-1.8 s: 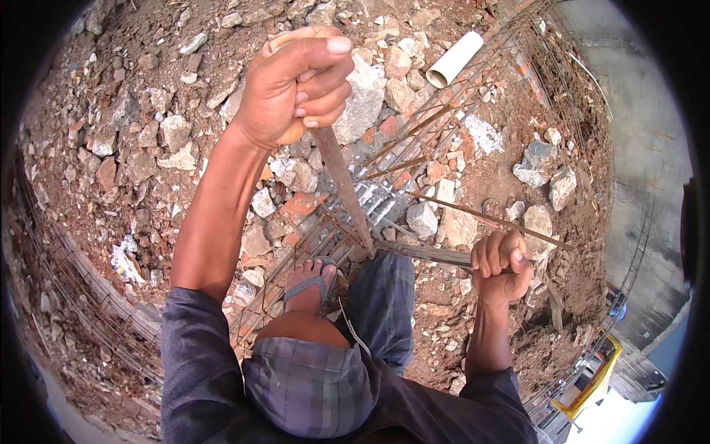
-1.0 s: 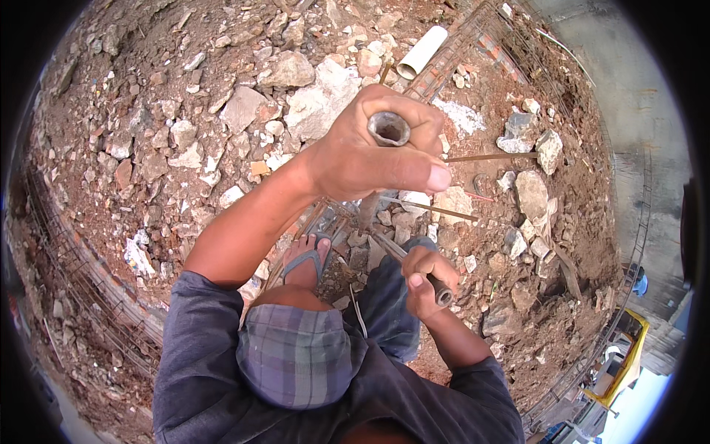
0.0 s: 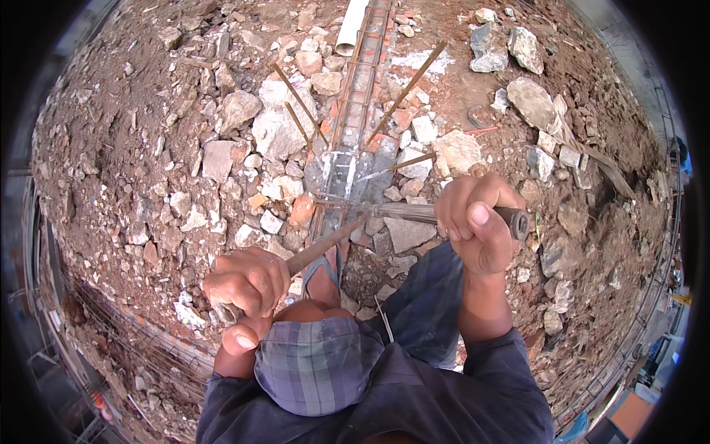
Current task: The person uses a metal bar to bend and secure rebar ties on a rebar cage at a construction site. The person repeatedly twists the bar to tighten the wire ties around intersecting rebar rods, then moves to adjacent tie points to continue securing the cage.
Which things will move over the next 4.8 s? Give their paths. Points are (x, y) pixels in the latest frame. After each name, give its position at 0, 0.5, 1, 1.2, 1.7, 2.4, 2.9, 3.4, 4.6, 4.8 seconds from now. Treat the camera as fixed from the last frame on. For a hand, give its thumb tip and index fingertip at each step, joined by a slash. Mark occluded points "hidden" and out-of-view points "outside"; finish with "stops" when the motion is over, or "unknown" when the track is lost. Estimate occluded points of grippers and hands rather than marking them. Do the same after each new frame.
rusty steel pipe: (305, 256) (318, 268) (299, 255) (295, 252) (292, 243) (330, 233) (329, 241) (327, 231) (340, 226) (340, 225)
shiny steel rebar bending bar: (427, 213) (405, 171) (321, 154) (286, 160) (307, 161) (404, 202) (394, 198) (405, 225) (418, 211) (416, 213)
left hand: (253, 351)/(254, 315) (295, 388)/(295, 334) (260, 354)/(269, 314) (260, 353)/(269, 312) (251, 344)/(262, 304) (286, 340)/(292, 291) (291, 361)/(299, 300) (283, 345)/(292, 287) (307, 342)/(314, 287) (307, 337)/(312, 285)
right hand: (475, 213)/(474, 225) (477, 111)/(458, 141) (288, 140)/(303, 147) (236, 140)/(265, 157) (266, 130)/(307, 172) (433, 242)/(434, 233) (444, 230)/(441, 225) (450, 264)/(448, 246) (455, 236)/(453, 220) (450, 242)/(448, 225)

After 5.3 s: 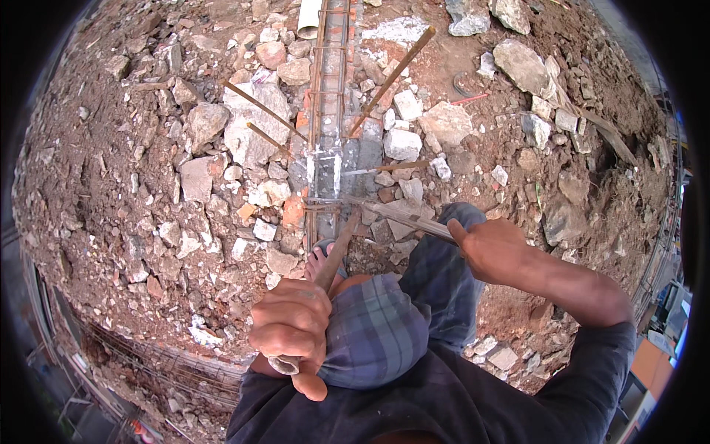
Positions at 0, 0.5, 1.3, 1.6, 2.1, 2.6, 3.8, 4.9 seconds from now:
rusty steel pipe: (326, 274) (340, 267) (344, 242) (343, 241) (339, 244) (334, 233) (340, 241) (269, 271)
shiny steel rebar bending bar: (416, 223) (413, 236) (415, 219) (416, 207) (416, 200) (405, 195) (415, 192) (429, 224)
left hand: (313, 406)/(313, 344) (310, 404)/(312, 341) (316, 376)/(313, 317) (333, 356)/(308, 308) (337, 312)/(302, 293) (328, 290)/(298, 285) (304, 273)/(289, 273) (224, 293)/(255, 279)
right hand: (465, 257)/(460, 229) (460, 277)/(448, 245) (460, 245)/(454, 224) (462, 225)/(462, 211) (459, 217)/(465, 205) (458, 205)/(459, 194) (464, 203)/(463, 198) (444, 244)/(450, 235)

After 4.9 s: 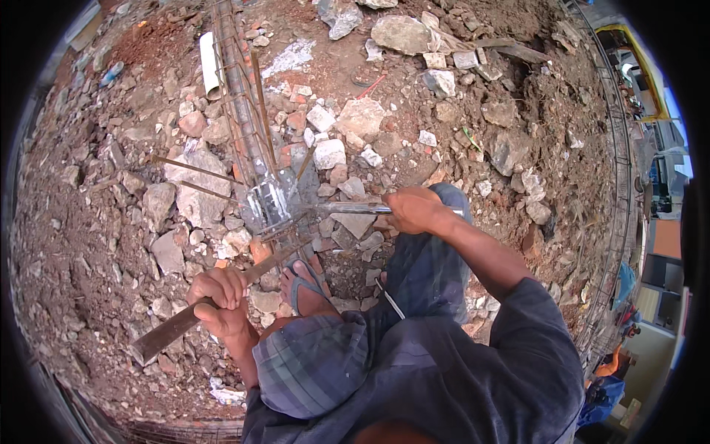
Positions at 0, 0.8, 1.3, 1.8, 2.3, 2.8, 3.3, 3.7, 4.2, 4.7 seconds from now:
rusty steel pipe: (227, 291) (185, 344) (161, 359) (133, 324) (137, 270) (142, 261) (222, 358) (264, 349) (269, 321) (301, 338)
shiny steel rebar bending bar: (372, 208) (328, 203) (210, 183) (236, 180) (213, 235) (204, 231) (264, 249) (227, 245) (265, 243) (338, 229)
left hand: (194, 316)/(222, 304) (159, 422)/(175, 388) (148, 398)/(163, 369) (131, 319)/(152, 310) (133, 257)/(149, 263) (131, 241)/(146, 252) (196, 310)/(221, 312) (236, 280)/(256, 285) (230, 245)/(243, 250) (241, 269)/(256, 269)
right hand: (393, 218)/(397, 209) (354, 209)/(350, 200) (240, 232)/(234, 224) (257, 239)/(252, 230) (243, 245)/(246, 235) (186, 258)/(223, 252) (218, 265)/(245, 261) (151, 268)/(173, 261) (181, 241)/(210, 241) (308, 209)/(328, 215)

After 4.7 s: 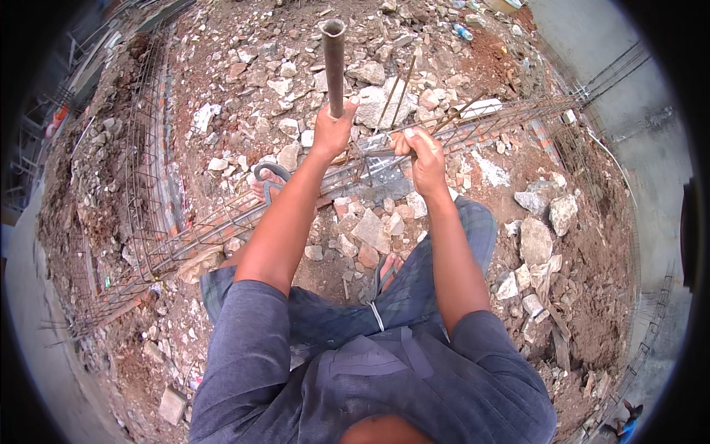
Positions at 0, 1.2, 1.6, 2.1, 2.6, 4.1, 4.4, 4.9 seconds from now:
rusty steel pipe: (336, 105) (223, 173) (253, 185) stops
shiny steel rebar bending bar: (397, 155) (399, 157) (418, 162) (416, 197) (403, 184) (397, 184) (399, 192) (400, 210)
left hand: (359, 100)/(352, 116) (226, 159)/(233, 161) (408, 113)/(408, 119) (451, 234)/(454, 229) (411, 172)/(417, 172) (417, 174)/(418, 180) (417, 186)/(414, 195) (421, 215)/(411, 222)
right hand: (413, 129)/(408, 146) (416, 144)/(401, 145) (423, 144)/(411, 145) (438, 230)/(424, 230) (440, 209)/(425, 193) (425, 229)/(434, 222) (426, 238)/(434, 231) (423, 265)/(433, 258)

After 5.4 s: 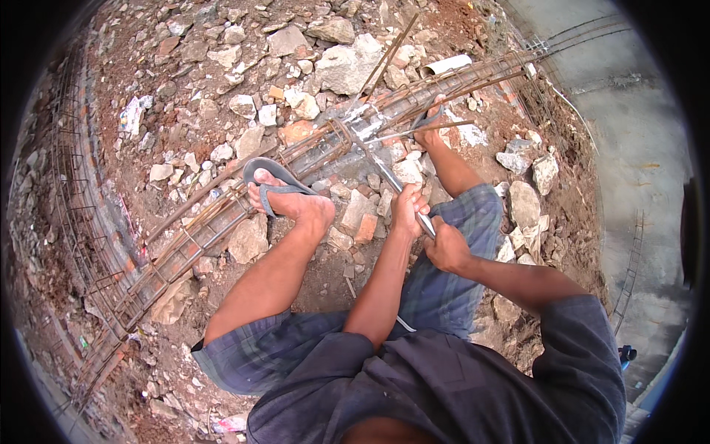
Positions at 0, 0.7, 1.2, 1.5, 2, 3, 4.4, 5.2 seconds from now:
shiny steel rebar bending bar: (390, 180) (385, 186) (374, 197) (379, 186) (373, 204) (377, 186) (401, 209) (471, 203)
left hand: (417, 186)/(411, 192) (408, 191)/(402, 198) (401, 207)/(398, 217) (402, 190)/(397, 201) (396, 208)/(396, 216) (398, 185)/(398, 199) (409, 196)/(407, 207) (399, 188)/(393, 189)
right hand: (428, 241)/(435, 231) (416, 244)/(421, 231) (406, 254)/(413, 245) (402, 238)/(405, 237) (398, 254)/(397, 253) (404, 241)/(403, 240) (413, 246)/(420, 246) (464, 235)/(465, 237)

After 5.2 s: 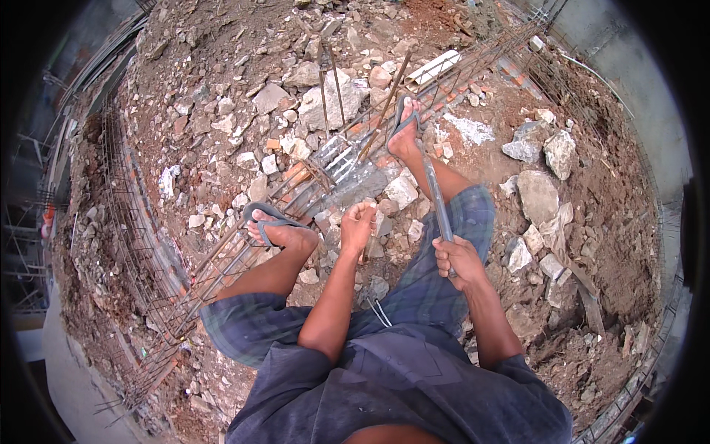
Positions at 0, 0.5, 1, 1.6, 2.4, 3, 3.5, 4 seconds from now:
shiny steel rebar bending bar: (439, 205) (496, 217) (473, 253) (477, 200) (474, 197) (472, 196) (469, 198) (465, 196)
left hand: (374, 204)/(373, 205) (405, 123)/(395, 100) (384, 81)/(358, 67) (365, 57)/(354, 55) (340, 75)/(334, 75) (377, 102)/(370, 91) (317, 73)/(322, 84) (297, 110)/(310, 112)
right hand: (435, 241)/(439, 243) (490, 245)/(497, 247) (470, 270)/(477, 268) (462, 274)/(467, 265) (472, 269)/(469, 275) (469, 266)/(466, 276) (466, 264)/(466, 271) (461, 271)/(466, 271)

